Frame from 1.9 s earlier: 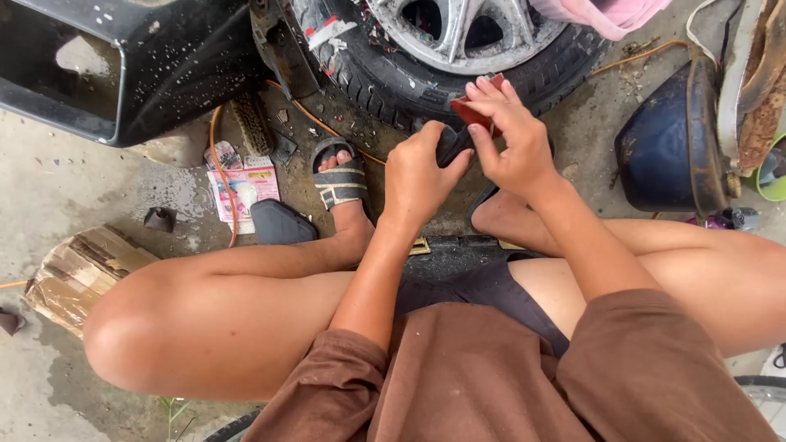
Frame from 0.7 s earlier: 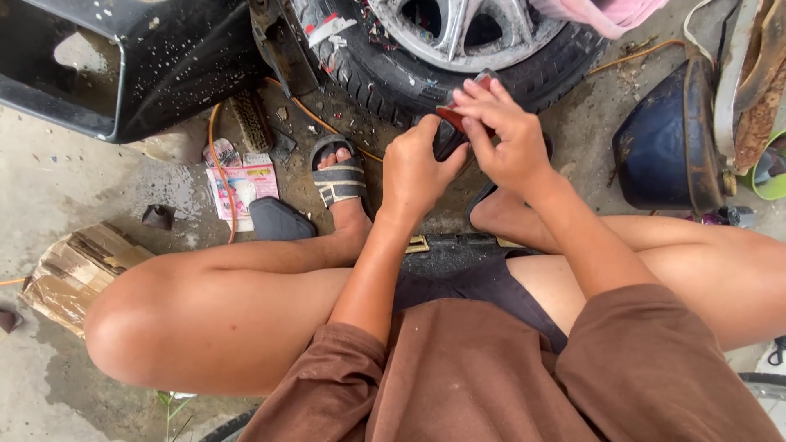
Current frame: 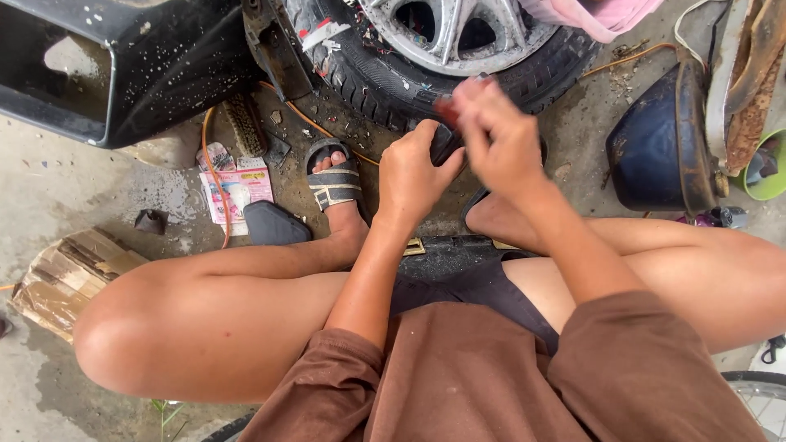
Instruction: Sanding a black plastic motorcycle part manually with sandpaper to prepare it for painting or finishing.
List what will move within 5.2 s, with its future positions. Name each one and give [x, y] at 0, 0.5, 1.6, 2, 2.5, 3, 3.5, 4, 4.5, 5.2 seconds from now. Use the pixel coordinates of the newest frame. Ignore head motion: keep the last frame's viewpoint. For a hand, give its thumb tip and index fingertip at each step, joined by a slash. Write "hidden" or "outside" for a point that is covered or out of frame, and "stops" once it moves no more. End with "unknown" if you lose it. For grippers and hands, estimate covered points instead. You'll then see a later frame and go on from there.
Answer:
black plastic motorcycle side cover: [445, 142] [444, 144] [455, 132] [466, 124] [464, 131] [464, 141] [461, 135] [457, 140] [467, 134] [475, 133]
red-brown sandpaper: [450, 109] [447, 116] [468, 85] [493, 70] [494, 88] [481, 96] [481, 82] [467, 90] [488, 87] [501, 81]
left hand: [459, 151]/[436, 142] [459, 155]/[436, 144] [460, 152]/[435, 136] [466, 150]/[443, 139] [464, 156]/[442, 144] [466, 156]/[444, 147] [464, 155]/[439, 144] [463, 159]/[437, 149] [468, 157]/[445, 150] [467, 159]/[449, 151]
right hand: [465, 110]/[449, 102] [460, 122]/[445, 108] [482, 83]/[470, 69] [506, 71]/[491, 76] [507, 82]/[501, 99] [491, 90]/[483, 91] [488, 84]/[478, 90] [480, 93]/[465, 91] [506, 85]/[481, 76] [518, 81]/[503, 95]

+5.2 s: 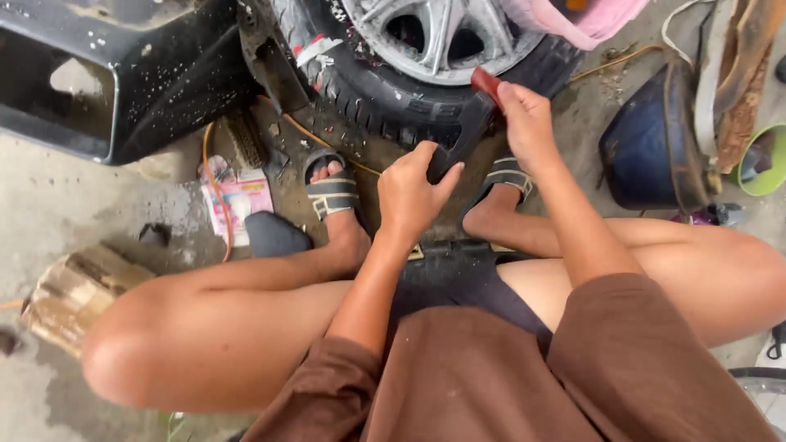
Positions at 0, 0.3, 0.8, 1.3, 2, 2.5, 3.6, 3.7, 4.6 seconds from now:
black plastic motorcycle side cover: [462, 138] [455, 135] [454, 128] [455, 133] [453, 133] [517, 132] [438, 161] [459, 137] [444, 146]
red-brown sandpaper: [486, 85] [478, 90] [475, 87] [481, 81] [484, 91] [596, 61] [461, 115] [478, 84] [473, 115]
left hand: [455, 162]/[437, 156] [451, 162]/[430, 151] [452, 155]/[430, 144] [452, 160]/[429, 154] [441, 165]/[419, 163] [478, 183]/[442, 169] [467, 151]/[452, 144] [469, 149]/[458, 153] [450, 166]/[437, 131]
right hand: [503, 84]/[489, 98] [489, 89]/[482, 109] [492, 87]/[484, 93] [497, 81]/[481, 93] [500, 88]/[499, 113] [628, 65]/[625, 44] [447, 165]/[438, 135] [488, 110]/[475, 85] [483, 133]/[460, 87]

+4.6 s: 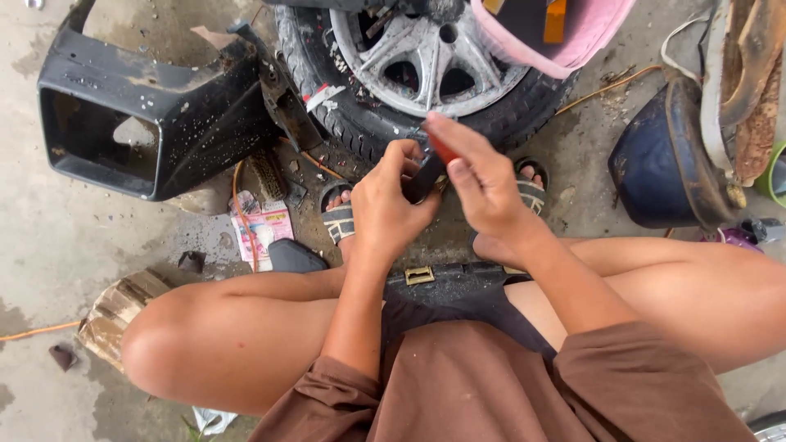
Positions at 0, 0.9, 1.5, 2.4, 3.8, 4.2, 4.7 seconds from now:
black plastic motorcycle side cover: [426, 173] [405, 168] [403, 182] [372, 161] [352, 174] [355, 179] [376, 181]
red-brown sandpaper: [441, 145] [420, 130] [405, 141] [460, 120] [352, 174] [364, 161] [379, 159]
left hand: [435, 191]/[417, 161] [418, 180]/[396, 187] [418, 182]/[396, 191] [348, 153]/[337, 130] [326, 169]/[337, 155] [317, 167]/[334, 152] [339, 171]/[355, 160]
right hand: [450, 159]/[429, 122] [433, 136]/[412, 123] [422, 156]/[394, 142] [474, 104]/[464, 113] [361, 206]/[342, 200] [373, 182]/[360, 176] [392, 172]/[376, 157]

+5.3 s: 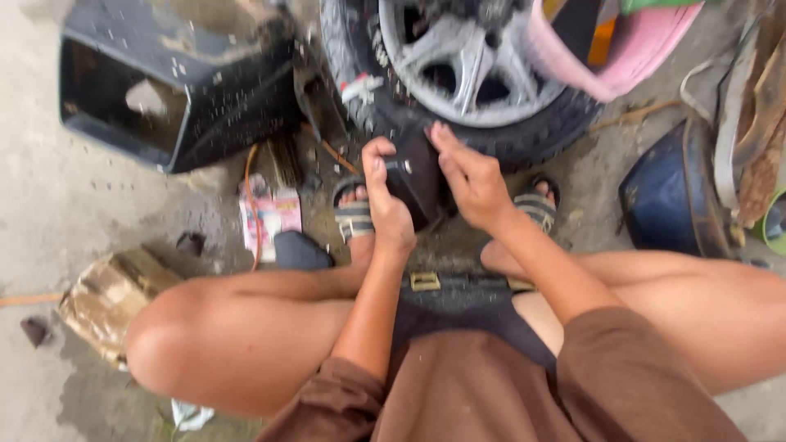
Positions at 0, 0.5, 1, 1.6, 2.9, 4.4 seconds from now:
black plastic motorcycle side cover: [418, 176] [429, 171] [403, 167] [399, 171] [412, 172] [416, 181]
red-brown sandpaper: [434, 135] [428, 147] [422, 159] [434, 167] [450, 162] [432, 160]
left hand: [378, 163]/[393, 153] [388, 154]/[401, 150] [356, 158]/[371, 148] [341, 162]/[355, 151] [357, 165]/[368, 156] [376, 163]/[386, 148]
right hand: [443, 156]/[430, 134] [450, 145]/[437, 123] [431, 188]/[411, 168] [442, 191]/[429, 171] [459, 176]/[448, 157] [449, 188]/[429, 164]

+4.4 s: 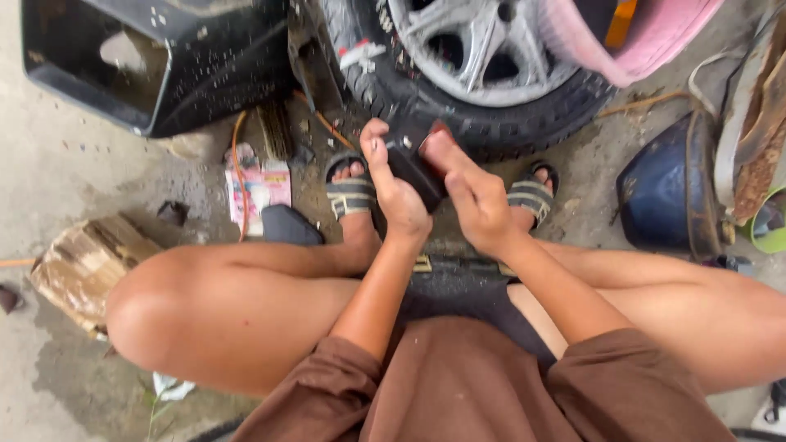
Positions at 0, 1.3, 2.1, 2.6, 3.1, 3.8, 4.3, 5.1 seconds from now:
black plastic motorcycle side cover: [416, 163] [413, 152] [416, 143] [416, 139] [426, 143] [451, 146] [456, 153] [422, 146]
red-brown sandpaper: [435, 141] [455, 139] [468, 139] [466, 132] [463, 115] [467, 104] [471, 140] [452, 121]
left hand: [375, 141]/[386, 126] [370, 135]/[374, 126] [361, 121]/[362, 115] [373, 103]/[357, 94] [415, 109]/[391, 88] [433, 127]/[426, 121] [455, 136]/[440, 126] [384, 118]/[380, 106]
right hand: [451, 173]/[431, 146] [467, 156]/[455, 134] [474, 156]/[468, 134] [476, 147]/[464, 130] [475, 140]/[465, 115] [480, 114]/[465, 96] [482, 135]/[468, 123] [465, 146]/[455, 122]

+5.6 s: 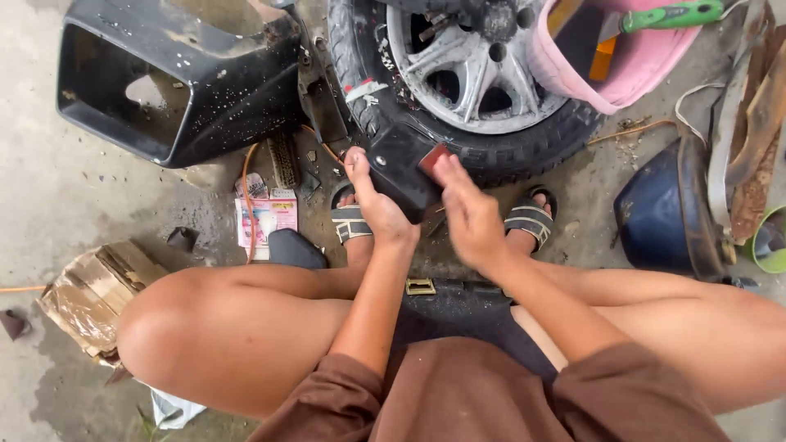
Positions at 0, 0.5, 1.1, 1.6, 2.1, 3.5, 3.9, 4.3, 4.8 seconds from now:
black plastic motorcycle side cover: [405, 169] [410, 173] [416, 161] [421, 162] [424, 159] [443, 162] [440, 169] [464, 176] [445, 181]
red-brown sandpaper: [435, 161] [444, 164] [423, 190] [416, 183] [417, 170] [496, 140] [510, 170] [507, 148] hidden
left hand: [355, 157]/[363, 146] [358, 168]/[363, 160] [354, 169]/[360, 164] [368, 168]/[386, 155] [371, 164]/[381, 154] [423, 167]/[399, 149] [418, 166]/[390, 148] [463, 190]/[455, 176] [450, 211]/[436, 183]
right hand: [449, 191]/[434, 169] [453, 194]/[444, 167] [430, 231]/[414, 205] [423, 228]/[404, 204] [427, 216]/[405, 192] [514, 145]/[505, 126] [539, 149]/[523, 139] [511, 145]/[502, 144] [452, 177]/[456, 127]

